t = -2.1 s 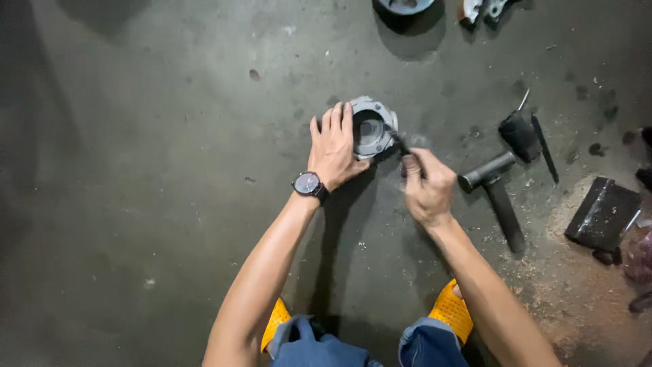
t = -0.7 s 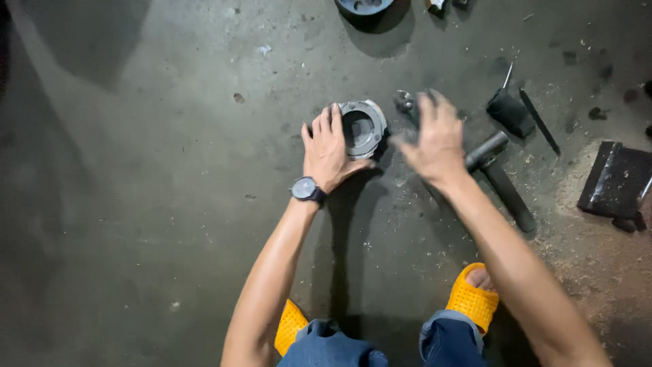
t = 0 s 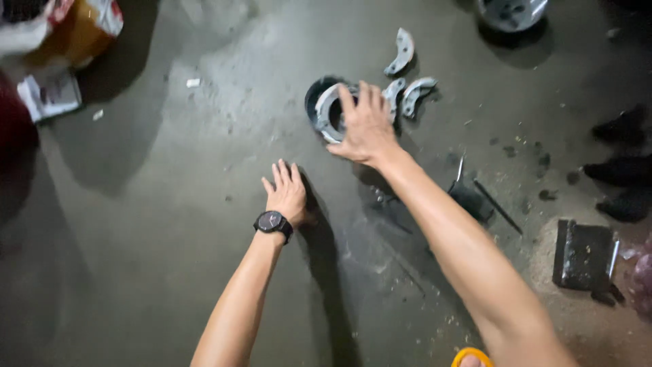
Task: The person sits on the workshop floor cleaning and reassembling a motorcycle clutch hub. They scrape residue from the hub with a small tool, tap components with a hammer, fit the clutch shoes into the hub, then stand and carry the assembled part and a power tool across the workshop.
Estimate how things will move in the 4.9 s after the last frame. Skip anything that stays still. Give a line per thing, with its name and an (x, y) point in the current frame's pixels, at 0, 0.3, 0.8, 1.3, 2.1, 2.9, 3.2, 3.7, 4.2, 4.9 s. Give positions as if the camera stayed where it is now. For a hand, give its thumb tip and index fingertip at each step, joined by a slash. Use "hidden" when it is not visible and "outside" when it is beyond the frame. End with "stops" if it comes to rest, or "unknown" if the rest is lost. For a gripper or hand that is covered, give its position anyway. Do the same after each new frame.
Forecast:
silver clutch shoe assembly: (339, 113) (336, 100) stops
clutch assembly with rusty ring plate: hidden outside outside outside (333, 243) (321, 252) (317, 259) (321, 271) stops
screwdriver with thick black grip: (467, 196) (467, 196) (467, 196) (467, 196) (467, 196) (370, 263) (348, 257) stops
left hand: (315, 216)/(291, 162) (314, 208)/(297, 152) (314, 199)/(298, 150) (302, 184)/(296, 153) (300, 280)/(296, 255) (343, 274)/(309, 226) (340, 281)/(301, 239) (348, 291)/(306, 251) (319, 245)/(315, 235) (319, 247)/(314, 236)
right hand: (333, 149)/(343, 85) (333, 116)/(355, 51) (446, 8)/outside (426, 34)/(431, 26) (412, 214)/(414, 201) (365, 267)/(361, 251) (345, 259)/(340, 244) (344, 264)/(335, 250) (349, 258)/(334, 246) (356, 257)/(336, 246)

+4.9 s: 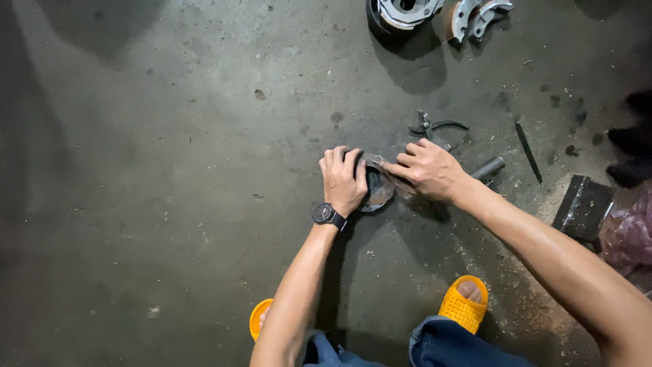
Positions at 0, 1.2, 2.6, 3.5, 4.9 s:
clutch assembly with rusty ring plate: (370, 182) (364, 178) (383, 187) (413, 235) (370, 185)
left hand: (363, 162)/(359, 149) (363, 164)/(361, 151) (364, 183)/(358, 131) (409, 268)/(380, 199) (384, 204)/(354, 160)
right hand: (400, 178)/(382, 163) (381, 162)/(388, 159) (423, 164)/(420, 166) (426, 168)/(424, 169) (391, 184)/(385, 167)

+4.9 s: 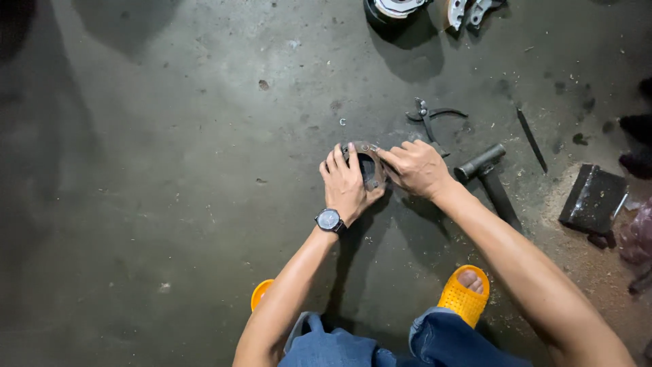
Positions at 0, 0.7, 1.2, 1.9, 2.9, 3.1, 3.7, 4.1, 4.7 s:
clutch assembly with rusty ring plate: (364, 167) (362, 169) (364, 169) (364, 170) (368, 169) (368, 170) (372, 179) stops
screwdriver with thick black grip: (388, 161) (378, 150) (379, 152) hidden hidden (425, 147) (398, 172) (388, 172) (381, 167)
left hand: (380, 189)/(350, 144) (362, 149)/(357, 136) (358, 151)/(356, 137) (357, 161)/(361, 147) (363, 202)/(377, 141) (366, 201)/(376, 142) (383, 202)/(359, 149) (382, 197)/(358, 148) (367, 157)/(362, 147)
right hand: (386, 167)/(380, 151) (390, 163)/(381, 153) (374, 152)/(382, 137) (421, 150)/(430, 147) (426, 152)/(427, 150) (421, 153)/(430, 151) (395, 175)/(394, 164) (385, 177)/(383, 165) (391, 179)/(383, 167)

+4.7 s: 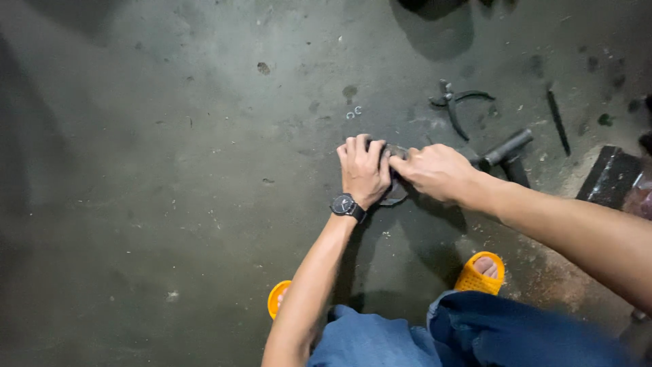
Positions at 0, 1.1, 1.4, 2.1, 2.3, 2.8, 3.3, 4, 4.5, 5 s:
clutch assembly with rusty ring plate: (387, 175) (388, 174) (386, 174) (383, 173) (381, 168) (397, 185) (398, 194) (381, 179) (382, 177) (396, 190)
screwdriver with thick black grip: (400, 160) (504, 93) (510, 111) stops
steel hammer with black handle: (509, 158) (509, 158) (509, 158) (509, 158) (509, 158) (509, 158) (509, 158) (513, 164) (438, 188) (447, 198)
left hand: (388, 153)/(383, 142) (384, 158)/(381, 143) (366, 131)/(360, 126) (361, 183)/(349, 180) (359, 174)/(349, 172) (406, 212)/(386, 157) (404, 211)/(387, 158) (384, 215)/(389, 151) (389, 210)/(377, 148) (398, 223)/(396, 160)
right hand: (414, 176)/(405, 162) (487, 90)/(505, 86) (456, 141)/(461, 131) (406, 188)/(409, 191) (393, 192)/(400, 194) (433, 186)/(430, 173) (393, 195)/(402, 178) (512, 172)/(535, 162) (443, 209)/(446, 185) (453, 218)/(460, 182)

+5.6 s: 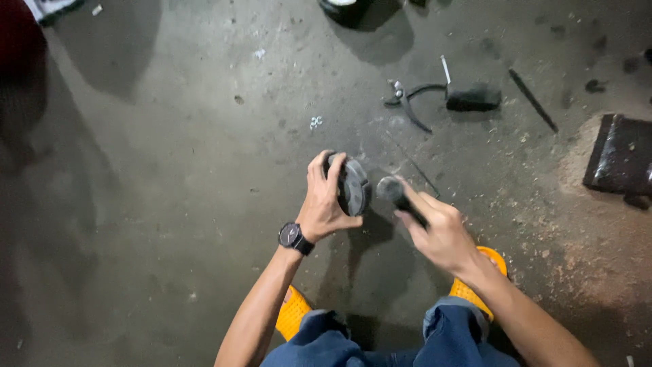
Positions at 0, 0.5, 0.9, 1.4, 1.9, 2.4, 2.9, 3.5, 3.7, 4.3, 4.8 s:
clutch assembly with rusty ring plate: (351, 186) (354, 193) (338, 172) (336, 170) (339, 182) (340, 190) (326, 166) (324, 161) (327, 175) (333, 179) (335, 186)
steel hammer with black handle: (397, 197) (395, 188) (415, 191) (406, 174) (398, 195) (431, 240) (391, 191) (410, 178) (404, 188) (399, 205) (393, 201)
left hand: (361, 216)/(343, 154) (358, 223)/(350, 157) (337, 194)/(364, 181) (347, 193)/(316, 140) (346, 216)/(340, 155) (344, 223)/(343, 161) (322, 197)/(350, 161) (333, 190)/(303, 134) (333, 206)/(325, 142) (337, 214)/(334, 144) (336, 221)/(338, 151)
right hand: (405, 214)/(403, 182) (410, 213)/(409, 174) (418, 213)/(425, 180) (409, 197)/(411, 172) (403, 217)/(395, 180) (430, 238)/(425, 212) (403, 211)/(392, 176) (414, 202)/(417, 176) (409, 208)/(408, 193) (403, 218)/(396, 186) (413, 223)/(398, 186)

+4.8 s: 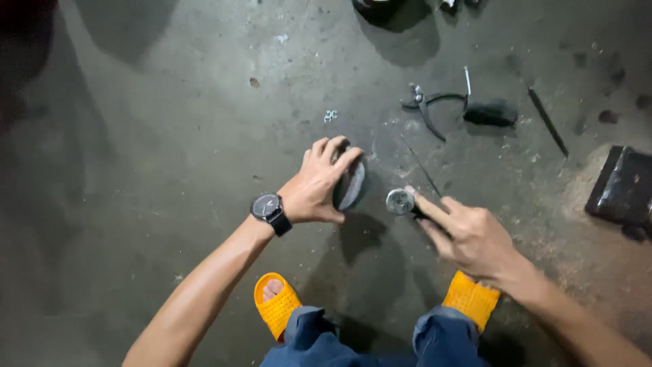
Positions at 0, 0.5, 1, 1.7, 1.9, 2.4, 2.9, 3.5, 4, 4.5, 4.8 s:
clutch assembly with rusty ring plate: (348, 181) (343, 187) (343, 162) (346, 173) (350, 174) (353, 170) (341, 160) (351, 180) (352, 168) (344, 161) (346, 161)
steel hammer with black handle: (406, 204) (404, 215) (433, 197) (421, 200) (414, 202) (436, 221) (415, 185) (412, 194) (436, 213) (425, 198) (404, 197)
left hand: (344, 218)/(356, 146) (333, 223)/(355, 155) (352, 191)/(344, 128) (326, 195)/(364, 150) (338, 211)/(352, 145) (349, 204)/(347, 137) (347, 195)/(337, 131) (329, 211)/(366, 157) (352, 200)/(350, 136) (347, 194)/(340, 132) (351, 189)/(347, 122)
right hand: (424, 228)/(415, 189) (423, 239)/(408, 198) (430, 232)/(430, 212) (422, 227)/(430, 202) (416, 227)/(423, 208) (430, 232)/(433, 207) (425, 216)/(427, 182) (417, 220)/(426, 195) (429, 234)/(438, 212) (432, 224)/(434, 189) (422, 218)/(415, 185)

